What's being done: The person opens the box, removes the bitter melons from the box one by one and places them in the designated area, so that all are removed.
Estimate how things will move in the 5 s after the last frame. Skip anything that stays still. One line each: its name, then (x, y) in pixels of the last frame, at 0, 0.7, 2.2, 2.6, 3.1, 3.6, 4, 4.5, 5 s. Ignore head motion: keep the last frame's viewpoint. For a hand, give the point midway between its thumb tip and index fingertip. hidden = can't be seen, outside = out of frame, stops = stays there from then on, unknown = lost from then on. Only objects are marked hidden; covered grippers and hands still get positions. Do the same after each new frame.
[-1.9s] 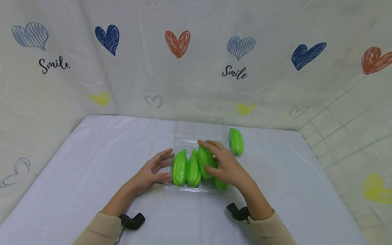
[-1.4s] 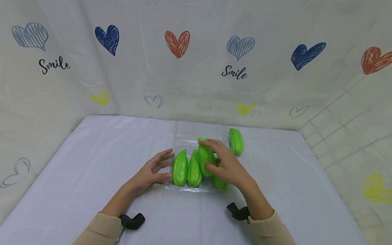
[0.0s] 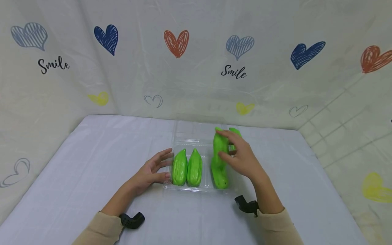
green bitter melon: (220, 146) (228, 144) (242, 141) (246, 141) (247, 141) (250, 141) (253, 141) stops
right hand: (223, 143) (231, 140) (247, 135) (249, 135) (253, 134) (255, 134) (258, 134) stops

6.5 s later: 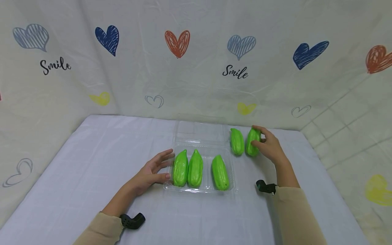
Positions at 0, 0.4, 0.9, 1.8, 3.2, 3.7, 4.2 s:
right hand: (258, 134) (257, 133) (256, 134) (256, 135) (240, 139) (228, 145) (220, 152)

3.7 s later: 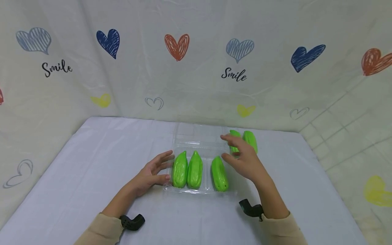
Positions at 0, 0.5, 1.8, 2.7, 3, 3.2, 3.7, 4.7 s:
green bitter melon: (219, 174) (219, 174) (214, 175) (213, 174) (213, 174) (214, 171) (217, 167) (225, 157)
right hand: (227, 146) (219, 153) (212, 166) (212, 177) (213, 175) (214, 173) (216, 168) (224, 156)

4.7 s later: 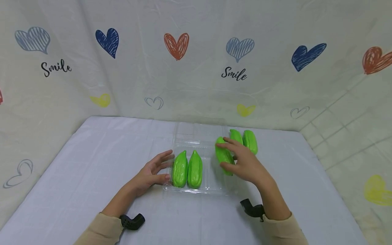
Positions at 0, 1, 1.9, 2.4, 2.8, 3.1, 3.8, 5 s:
green bitter melon: (225, 157) (233, 152) (240, 149) (245, 148) (248, 147) (250, 147) (254, 146) (259, 144)
right hand: (224, 156) (233, 150) (242, 146) (246, 144) (250, 144) (252, 143) (257, 142) (262, 140)

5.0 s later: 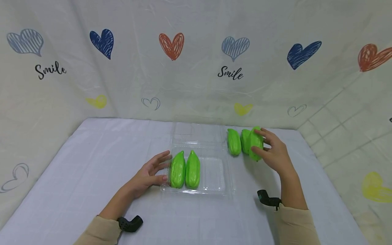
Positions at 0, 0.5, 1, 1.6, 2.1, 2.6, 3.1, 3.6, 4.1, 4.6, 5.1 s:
green bitter melon: (256, 144) (260, 143) (264, 142) (264, 143) (263, 143) stops
right hand: (259, 139) (263, 138) (267, 136) (268, 137) (267, 137) (266, 137) (266, 137) (267, 135) (257, 134) (242, 139) (226, 148)

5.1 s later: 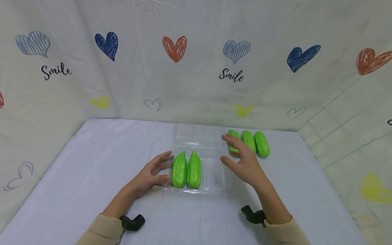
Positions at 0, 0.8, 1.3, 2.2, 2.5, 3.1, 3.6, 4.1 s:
right hand: (227, 148) (210, 159) (206, 162) (198, 166) (195, 168) (195, 170) (196, 170) (200, 167)

